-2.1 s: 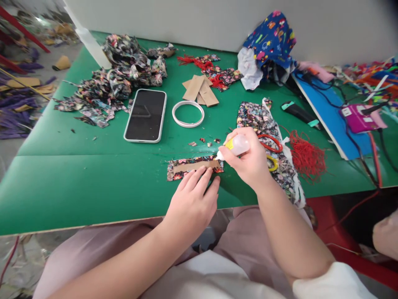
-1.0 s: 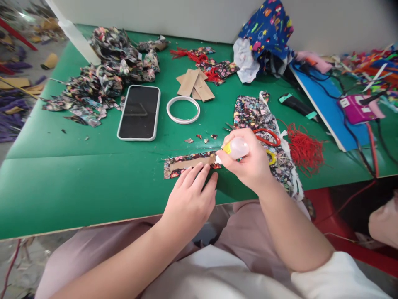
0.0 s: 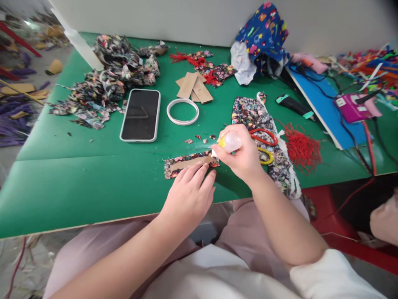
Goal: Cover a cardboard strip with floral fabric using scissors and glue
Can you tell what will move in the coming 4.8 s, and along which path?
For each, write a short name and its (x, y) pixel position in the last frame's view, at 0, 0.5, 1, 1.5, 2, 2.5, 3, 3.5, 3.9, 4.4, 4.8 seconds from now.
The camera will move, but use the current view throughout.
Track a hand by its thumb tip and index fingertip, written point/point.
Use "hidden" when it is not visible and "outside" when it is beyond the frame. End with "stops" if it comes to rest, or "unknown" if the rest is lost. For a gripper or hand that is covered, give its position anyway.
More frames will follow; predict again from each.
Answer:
cardboard strip wrapped in floral fabric: (192, 164) (195, 165) (200, 159) (233, 180) (284, 195) (287, 227) (275, 228) (262, 234) (251, 191) (257, 192) (252, 189)
small white glue bottle: (228, 143) (275, 109) (226, 134) (230, 135) stops
left hand: (214, 186)/(216, 173) (200, 172)/(193, 159) (211, 169)/(203, 162) (267, 202)/(244, 174) (309, 201)/(277, 178) (334, 236)/(296, 208) (318, 228)/(296, 202) (305, 219)/(289, 188) (264, 204)/(258, 205) (255, 202)/(250, 208) (253, 200)/(250, 203)
right hand: (213, 147)/(223, 137) (277, 106)/(268, 114) (219, 144)/(220, 132) (288, 137)/(262, 112) unknown

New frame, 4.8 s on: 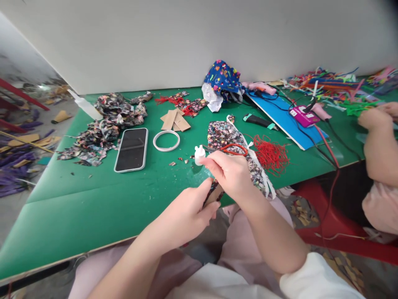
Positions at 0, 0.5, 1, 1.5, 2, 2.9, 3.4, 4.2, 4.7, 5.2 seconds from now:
cardboard strip wrapped in floral fabric: (213, 194) (212, 192) (213, 192) (211, 196) (204, 194) (201, 191) (198, 187) (202, 182) (201, 180) (198, 179)
left hand: (217, 203)/(216, 206) (216, 201)/(217, 198) (218, 202)/(218, 196) (215, 204)/(216, 199) (213, 197)/(210, 190) (210, 195)/(209, 182) (208, 190)/(208, 175) (204, 190)/(203, 187) (200, 187)/(199, 187) (206, 181)/(204, 170)
right hand: (199, 162)/(204, 166) (200, 163)/(201, 166) (208, 152)/(217, 171) (199, 159)/(208, 174) (210, 150)/(219, 171) (196, 160)/(209, 170) (198, 163)/(211, 177) (205, 169)/(204, 171) (202, 172)/(201, 174) (198, 161)/(198, 164)

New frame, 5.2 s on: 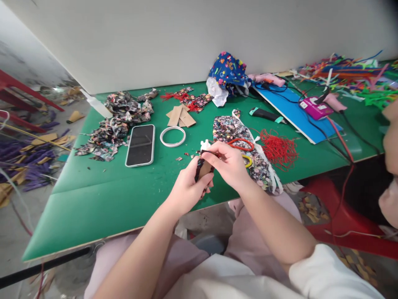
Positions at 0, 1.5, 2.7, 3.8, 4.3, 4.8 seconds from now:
cardboard strip wrapped in floral fabric: (204, 173) (198, 192) (206, 181) (203, 188) (199, 179) (190, 176)
left hand: (212, 175)/(210, 164) (191, 166)/(191, 184) (190, 158)/(184, 181) (187, 156)/(180, 175) (175, 151)/(174, 172) (165, 149)/(160, 172)
right hand: (204, 155)/(204, 158) (199, 175)/(211, 182) (199, 174)/(217, 181) (193, 180)/(209, 186) (204, 157)/(211, 175) (194, 170)/(200, 177)

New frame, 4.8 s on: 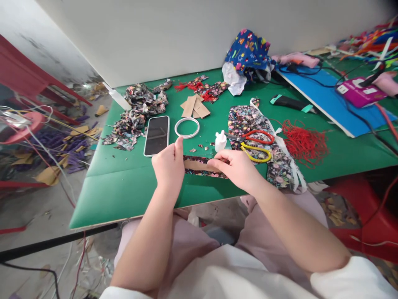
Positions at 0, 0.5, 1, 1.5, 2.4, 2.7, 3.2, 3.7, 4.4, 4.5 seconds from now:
small white glue bottle: (220, 141) (220, 141) (220, 141) (220, 141) (220, 141) (220, 141) (220, 141) (221, 142) (222, 131) (222, 133)
left hand: (181, 139)/(175, 162) (187, 146)/(184, 160) (176, 159)/(171, 148) (198, 192)/(183, 161) (209, 198)/(192, 164) (214, 201)/(197, 164) (221, 200)/(205, 165) (215, 181)/(213, 166) (203, 140)/(200, 128) (214, 145)/(217, 136)
right hand: (209, 161)/(214, 169) (209, 161)/(214, 168) (208, 164)/(216, 167) (208, 171)/(215, 167) (207, 182)/(207, 169) (208, 182)/(208, 169) (210, 177)/(207, 171) (216, 151)/(224, 134) (211, 133)/(219, 132) (208, 126)/(223, 132)

